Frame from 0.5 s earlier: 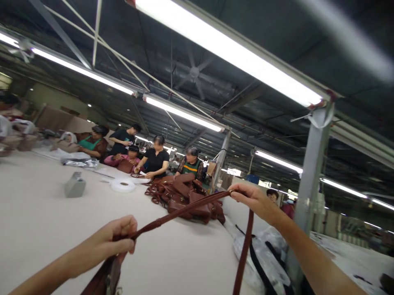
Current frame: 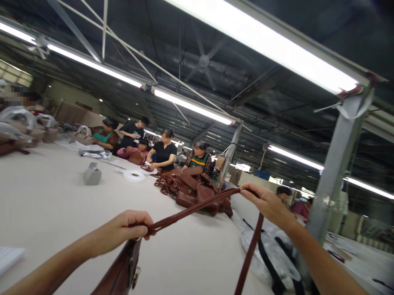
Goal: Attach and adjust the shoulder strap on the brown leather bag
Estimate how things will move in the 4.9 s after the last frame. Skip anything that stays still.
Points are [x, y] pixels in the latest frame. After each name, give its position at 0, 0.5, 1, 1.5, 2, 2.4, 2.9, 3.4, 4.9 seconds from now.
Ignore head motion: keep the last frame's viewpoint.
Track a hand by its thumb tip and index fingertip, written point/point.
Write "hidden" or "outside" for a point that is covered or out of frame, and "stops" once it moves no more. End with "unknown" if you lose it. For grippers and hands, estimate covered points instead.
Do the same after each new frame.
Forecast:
brown leather bag with shoulder strap: [120, 275] [114, 283] [124, 280] [120, 275] [115, 271] [114, 262] [118, 264] [114, 256] outside
left hand: [150, 231]/[153, 236] [140, 240]/[148, 233] [152, 245]/[159, 233] [157, 236]/[151, 250] [152, 233]/[134, 243] unknown
right hand: [240, 191]/[238, 193] [245, 206]/[241, 206] [158, 272]/[160, 230] [171, 241]/[173, 243] [194, 244]/[195, 242] [216, 251]/[206, 242] [213, 241]/[203, 226] [202, 238]/[199, 223] [171, 263]/[174, 255]

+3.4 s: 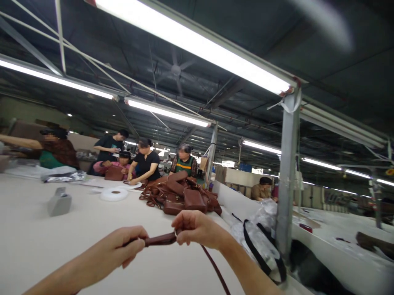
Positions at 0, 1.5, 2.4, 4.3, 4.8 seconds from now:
brown leather bag with shoulder strap: [74, 293] outside outside outside outside
left hand: [146, 242]/[142, 255] [148, 269]/[141, 279] [152, 272]/[147, 275] unknown
right hand: [175, 244]/[174, 230] [151, 281]/[151, 271] [151, 280]/[152, 270] [162, 264]/[163, 258] unknown

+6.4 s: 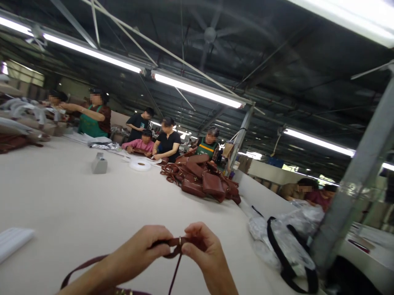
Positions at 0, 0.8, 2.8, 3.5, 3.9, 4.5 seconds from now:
brown leather bag with shoulder strap: [123, 292] outside outside outside [102, 288] [119, 284]
left hand: [169, 250]/[172, 259] [175, 245]/[173, 246] [121, 226]/[132, 211] [136, 253]/[145, 239] unknown
right hand: [180, 245]/[185, 235] [182, 236]/[180, 237] [220, 268]/[222, 283] [145, 241]/[147, 208] [182, 220]/[193, 219] [180, 205]/[190, 206]

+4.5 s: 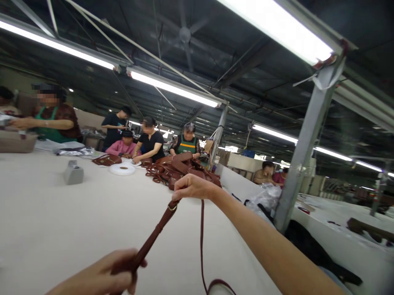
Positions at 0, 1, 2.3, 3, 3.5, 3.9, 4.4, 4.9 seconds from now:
brown leather bag with shoulder strap: [120, 283] [154, 253] [132, 254] [91, 218] [104, 211] [85, 217] [88, 230] [104, 212]
right hand: [170, 202]/[179, 202] [187, 215]/[189, 219] unknown

